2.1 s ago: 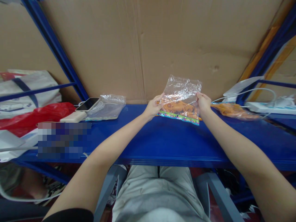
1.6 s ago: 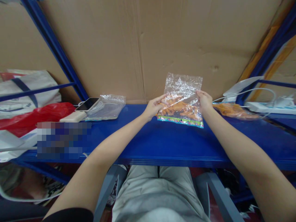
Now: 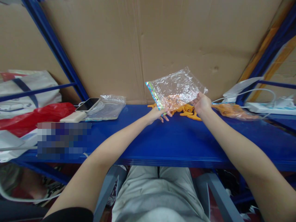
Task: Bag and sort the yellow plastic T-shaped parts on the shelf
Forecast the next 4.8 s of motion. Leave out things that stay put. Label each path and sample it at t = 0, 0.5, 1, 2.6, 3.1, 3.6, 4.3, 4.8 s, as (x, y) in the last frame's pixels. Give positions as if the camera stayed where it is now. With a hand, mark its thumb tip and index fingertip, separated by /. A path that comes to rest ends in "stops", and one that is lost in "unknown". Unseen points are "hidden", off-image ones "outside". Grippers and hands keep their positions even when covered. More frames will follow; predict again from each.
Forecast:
clear plastic bag with colorful header: (176, 89) (185, 87) (179, 86) hidden (108, 107) stops
clear plastic bag with colorful header: (235, 112) (235, 112) (235, 112) (235, 112) (235, 112) (235, 112) (230, 110) (227, 110)
left hand: (171, 106)/(171, 112) (171, 111)/(168, 92) (164, 110)/(179, 102) unknown
right hand: (196, 91)/(198, 94) (203, 88)/(204, 90) (201, 86)/(201, 86) (175, 114)/(169, 109) (175, 113)/(169, 108) (177, 112)/(171, 107) unknown

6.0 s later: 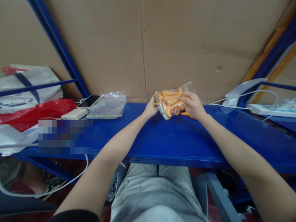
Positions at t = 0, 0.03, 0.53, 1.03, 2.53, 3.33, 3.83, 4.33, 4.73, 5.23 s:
clear plastic bag with colorful header: (174, 102) (174, 102) (178, 102) (175, 100) (170, 97) (163, 97) (162, 96) (164, 96) (167, 96) (165, 94)
left hand: (165, 105)/(160, 92) (165, 105)/(160, 91) (159, 102)/(164, 96) (158, 101)/(162, 98) (158, 93)/(159, 94) (152, 98)/(153, 97) (155, 96)/(154, 94) (152, 97)/(154, 99) (157, 99)/(157, 95) (154, 96)/(156, 98)
right hand: (183, 103)/(177, 100) (183, 103)/(177, 100) (188, 98)/(183, 92) unknown

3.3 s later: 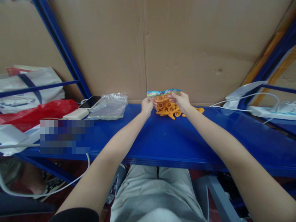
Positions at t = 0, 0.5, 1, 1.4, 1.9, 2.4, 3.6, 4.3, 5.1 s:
clear plastic bag with colorful header: (164, 98) (164, 97) (165, 98) (168, 97) (166, 96) (170, 96) (172, 88) (158, 95) (167, 99)
left hand: (153, 99)/(155, 98) (156, 97)/(155, 96) (153, 99)/(155, 100) (158, 100)/(158, 97) (155, 97)/(157, 99) (158, 100)/(159, 97) (153, 89)/(162, 90) (146, 89)/(149, 90) (152, 87)/(153, 95)
right hand: (168, 90)/(170, 92) (169, 86)/(169, 88) (173, 96)/(172, 94) (177, 95)/(177, 94) (174, 91)/(176, 92) (173, 93)/(176, 96) (185, 82)/(182, 81) (174, 95)/(175, 91) (176, 90)/(182, 97)

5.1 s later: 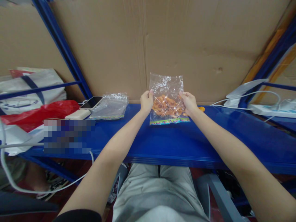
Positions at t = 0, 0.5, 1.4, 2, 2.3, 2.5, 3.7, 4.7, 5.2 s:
clear plastic bag with colorful header: (167, 99) (167, 97) (185, 76) (176, 77) (176, 76) (180, 77) (175, 85) (181, 85) (125, 76)
left hand: (152, 87)/(153, 95) (151, 85)/(154, 91) (167, 92)/(171, 101) (169, 96)/(168, 102) (171, 100)/(168, 103) (170, 98)/(168, 103) (156, 94)/(159, 97) (164, 100)/(173, 92) (129, 92)/(131, 87)
right hand: (176, 89)/(182, 96) (177, 89)/(182, 94) (189, 87)/(191, 90) (183, 86)/(186, 90) (189, 84)/(189, 90) (191, 84)/(191, 91) (191, 87)/(191, 92) (200, 81)/(196, 90) (181, 89)/(180, 89)

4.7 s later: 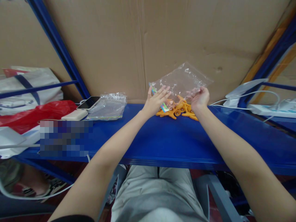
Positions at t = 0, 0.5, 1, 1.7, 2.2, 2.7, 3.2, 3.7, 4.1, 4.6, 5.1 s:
clear plastic bag with colorful header: (180, 85) (123, 76) (108, 105) stops
yellow plastic T-shaped part: hidden hidden hidden hidden hidden (182, 99) (177, 94) (173, 95) (171, 95) (171, 101) (168, 107)
left hand: (163, 100)/(172, 92) (127, 92)/(129, 87) (130, 114)/(120, 113) (123, 115)/(123, 113) (123, 114)/(125, 110) (148, 114)/(156, 106) (163, 115)/(169, 105) (171, 120)/(171, 114) (170, 119)/(170, 115) (158, 104)/(163, 100) (160, 106)/(160, 107)
right hand: (199, 80)/(196, 90) (180, 89)/(179, 89) (169, 111)/(167, 104) (169, 111)/(167, 105) (174, 106)/(174, 104) (180, 102)/(179, 99) (181, 94)/(182, 92) (178, 96)/(175, 93) (177, 96)/(173, 94) (169, 102)/(166, 103) (165, 108)/(162, 104)

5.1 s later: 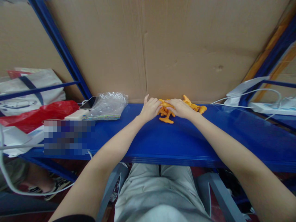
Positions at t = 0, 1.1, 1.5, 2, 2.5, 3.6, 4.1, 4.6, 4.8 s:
yellow plastic T-shaped part: (169, 105) (167, 102) (166, 103) (166, 103) (165, 104) (193, 91) (208, 97) (207, 101) (208, 102)
yellow plastic T-shaped part: hidden (159, 106) (156, 111) (153, 110) (158, 110) (143, 100) (135, 107) (131, 106) (132, 106)
left hand: (161, 105)/(161, 106) (163, 103)/(163, 104) (164, 106)/(162, 109) (161, 99)/(162, 107) (163, 108)/(160, 111) (143, 104)/(143, 104) (134, 110)/(136, 109) (132, 113)/(135, 106) (132, 112)/(135, 106)
right hand: (166, 107)/(163, 104) (167, 101)/(164, 102) (167, 103)/(163, 104) (168, 101)/(163, 104) (165, 108)/(163, 107) (189, 91)/(190, 90) (204, 96)/(206, 97) (204, 101)/(207, 101) (204, 101)/(207, 103)

